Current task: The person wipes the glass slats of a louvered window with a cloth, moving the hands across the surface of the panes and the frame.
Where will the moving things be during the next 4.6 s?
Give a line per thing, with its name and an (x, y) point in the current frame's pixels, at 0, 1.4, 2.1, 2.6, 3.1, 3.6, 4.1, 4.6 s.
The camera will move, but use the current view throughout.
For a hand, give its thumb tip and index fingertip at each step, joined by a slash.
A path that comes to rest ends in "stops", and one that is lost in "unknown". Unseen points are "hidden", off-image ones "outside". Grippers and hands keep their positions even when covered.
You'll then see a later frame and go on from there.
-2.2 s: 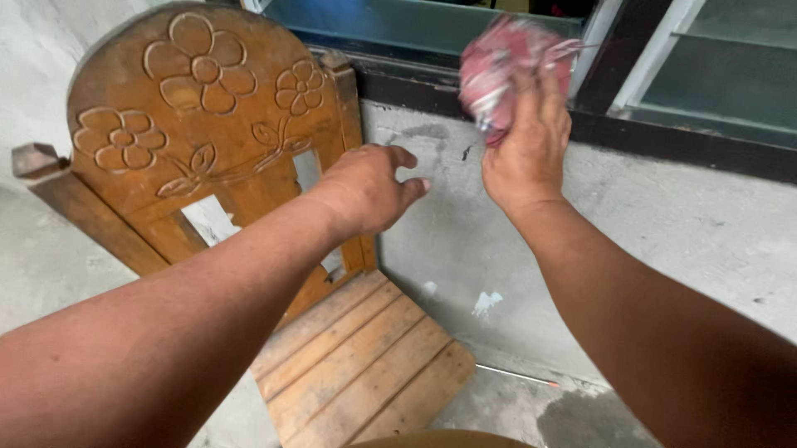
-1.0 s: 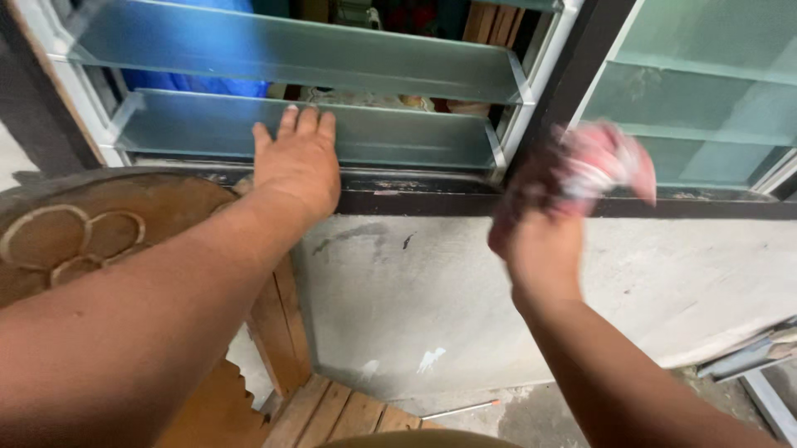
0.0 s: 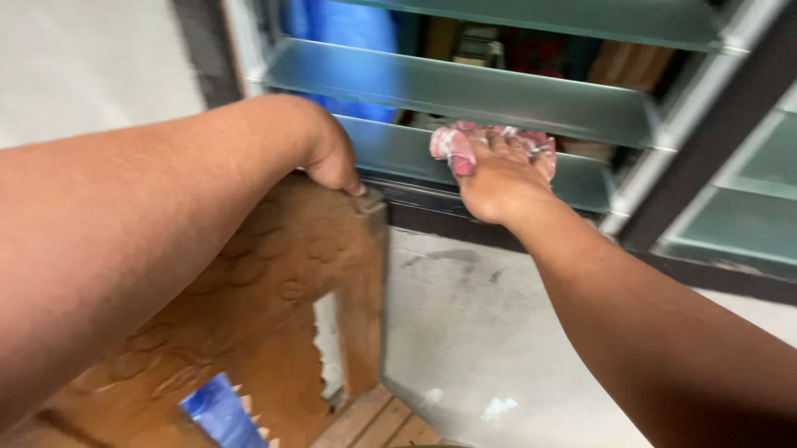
pink plaid cloth: (492, 146) (384, 134) (403, 157) (530, 101) (522, 124) (479, 101) (586, 107) (387, 80)
left hand: (365, 197)/(341, 173) (331, 185)/(312, 164) (347, 183)/(328, 166) (361, 185)/(339, 158) (362, 180)/(351, 151) (372, 188)/(353, 164) (319, 108)/(320, 120) (254, 55)/(303, 81)
right hand: (458, 161)/(470, 129) (381, 169)/(379, 132) (407, 154)/(386, 143) (502, 144)/(518, 76) (504, 155)/(554, 119) (430, 120)/(458, 83) (535, 113)/(567, 67) (331, 107)/(327, 60)

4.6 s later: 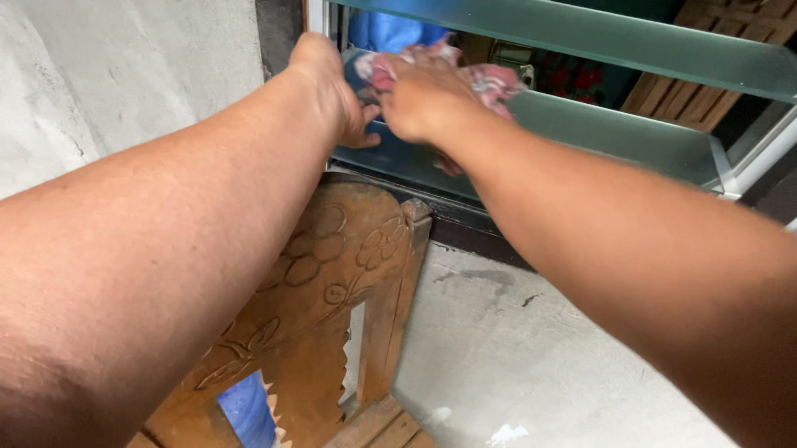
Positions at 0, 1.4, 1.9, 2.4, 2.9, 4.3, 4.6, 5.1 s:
pink plaid cloth: (442, 81) (559, 112) (564, 110) (560, 108) (561, 110) stops
left hand: (322, 46)/(361, 75) (454, 80)/(452, 118) (452, 75)/(453, 121) (447, 71)/(445, 122) (449, 74)/(452, 124) (449, 75)/(439, 121) (448, 89)/(439, 130) (448, 85)/(444, 127)
right hand: (386, 102)/(386, 57) (512, 140)/(527, 86) (523, 126)/(546, 76) (514, 118)/(530, 77) (507, 123)/(523, 84) (515, 135)/(535, 90) (518, 129)/(534, 86) (525, 120)/(540, 78)

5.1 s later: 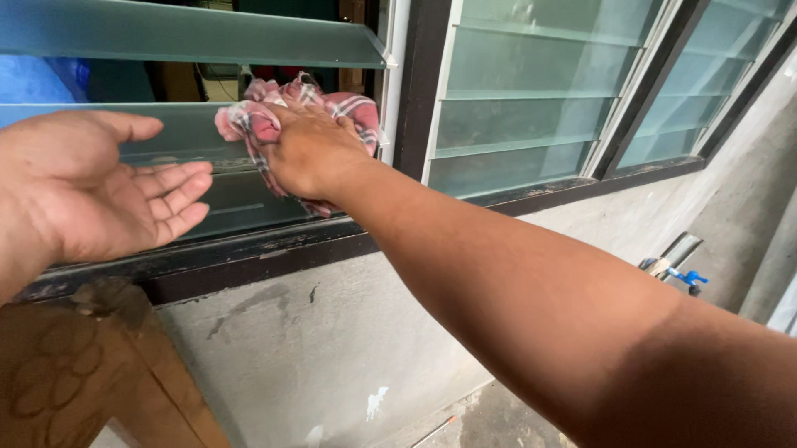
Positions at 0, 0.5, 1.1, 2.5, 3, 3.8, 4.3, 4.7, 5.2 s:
pink plaid cloth: (299, 128) (294, 138) (295, 142) (288, 137) (202, 137) (221, 169) (248, 156) (274, 161) (295, 153)
left hand: (147, 128)/(172, 177) (135, 126)/(156, 180) (133, 127)/(168, 170) (130, 117)/(116, 163) (80, 106)/(168, 148) (10, 109)/(65, 166) (25, 102)/(62, 154) (33, 104)/(66, 157) (54, 112)/(89, 161)
right hand: (266, 143)/(260, 97) (260, 143)/(264, 126) (258, 131)/(271, 105) (252, 140)/(250, 92) (142, 168)/(134, 129) (181, 184)/(161, 149) (216, 168)/(199, 127) (235, 161)/(242, 137) (240, 165)/(262, 149)

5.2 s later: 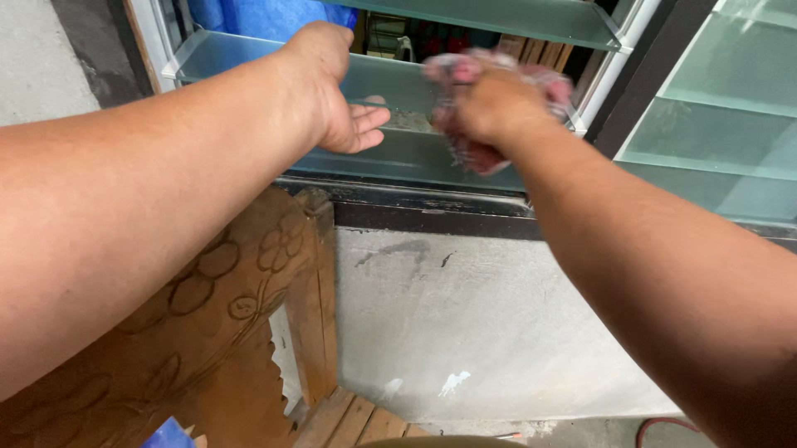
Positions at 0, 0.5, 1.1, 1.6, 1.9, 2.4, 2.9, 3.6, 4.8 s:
pink plaid cloth: (496, 102) (390, 102) (268, 59) (431, 146) (483, 158) (460, 158) (371, 147) (610, 243) (660, 205)
frosted glass slat: (722, 139) (722, 139) (722, 139) (722, 139) (722, 139) (722, 139) (722, 139) (722, 139) (630, 107)
left hand: (344, 34)/(343, 79) (267, 94)/(261, 134) (249, 175)/(228, 190) (313, 198)/(284, 202) (324, 191)/(301, 192) (323, 190)/(309, 194) (317, 198)/(293, 199) (523, 276)/(507, 244) (502, 87)/(490, 129)
right hand: (447, 104)/(464, 94) (336, 92)/(341, 58) (234, 110)/(188, 48) (440, 213)/(409, 177) (477, 161)/(478, 137) (444, 176)/(442, 144) (349, 157)/(346, 126) (623, 233)/(599, 231) (636, 247)/(671, 197)

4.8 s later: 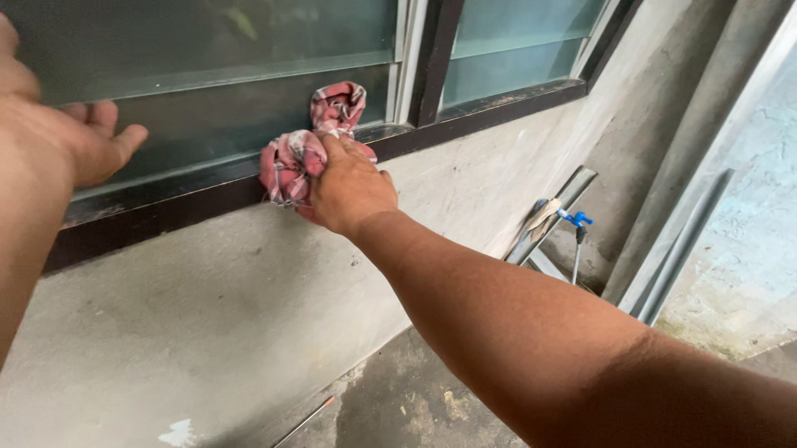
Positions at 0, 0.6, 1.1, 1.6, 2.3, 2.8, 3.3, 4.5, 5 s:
pink plaid cloth: (314, 149) (348, 149) (382, 101) (389, 110) (397, 111) (391, 121) (404, 103) (296, 134) (187, 170)
frosted glass slat: (230, 122) (230, 122) (268, 105) (274, 118) (282, 134) (288, 129) (278, 118) (254, 126) (232, 120)
frosted glass slat: (212, 40) (196, 29) (244, 34) stops
left hand: outside/(63, 100) (117, 19)/(154, 45) (254, 151)/(237, 53) (277, 154)/(213, 63) (288, 119)/(224, 98) (279, 115)/(208, 95) (249, 160)/(216, 87) (177, 180)/(172, 117) (53, 191)/(55, 133)
right hand: (307, 202)/(325, 137) (350, 152)/(355, 136) (367, 84)/(371, 66) (375, 94)/(379, 56) (352, 69)/(363, 53) (370, 97)/(375, 86) (377, 83)/(388, 78) (270, 128)/(266, 110) (129, 165)/(103, 137)

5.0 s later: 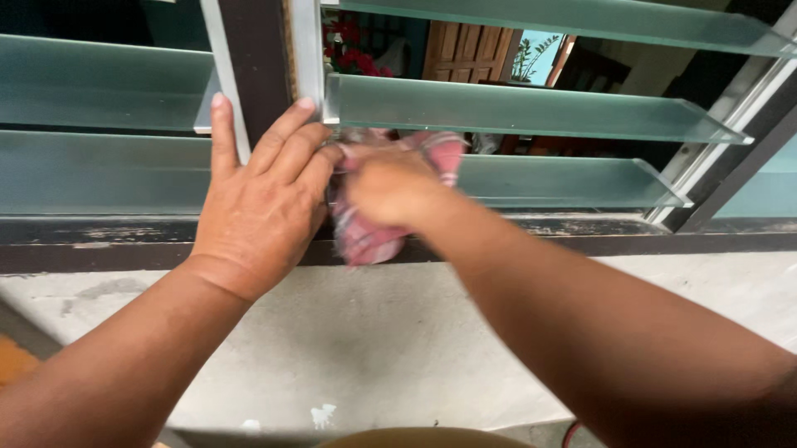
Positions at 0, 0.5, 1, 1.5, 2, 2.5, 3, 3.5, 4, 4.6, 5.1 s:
pink plaid cloth: (392, 189) (587, 193) (433, 230) (461, 216) (459, 233) (574, 94) (622, 114) (596, 114) (460, 103) (557, 84) (459, 75)
frosted glass slat: (504, 182) (504, 182) (504, 182) (504, 182) (504, 182) (437, 162) (438, 169) (459, 168) stops
frosted glass slat: (529, 109) (529, 109) (529, 109) (529, 109) (529, 109) (529, 109) (437, 103) (452, 103) (477, 105) (480, 101) (506, 98)
frosted glass slat: (560, 17) (560, 17) (560, 17) (560, 17) (560, 17) (560, 17) (560, 17) (560, 17) (560, 17) outside outside
left hand: (315, 192)/(331, 149) (311, 194)/(329, 176) (305, 188)/(312, 180) (344, 209)/(346, 192) (385, 198)/(385, 129) (398, 190)/(391, 139) (407, 201)/(392, 143) (401, 166)/(373, 91) (412, 166)/(413, 163) (376, 53)/outside (367, 135)/(379, 73)
right hand: (357, 177)/(345, 151) (563, 173)/(560, 166) (404, 232)/(408, 212) (449, 222)/(464, 191) (463, 213)/(447, 220) (563, 99)/(543, 94) (601, 114)/(627, 67) (565, 96)/(580, 74) (417, 120)/(413, 89) (567, 46)/(550, 41) (437, 123)/(432, 69)

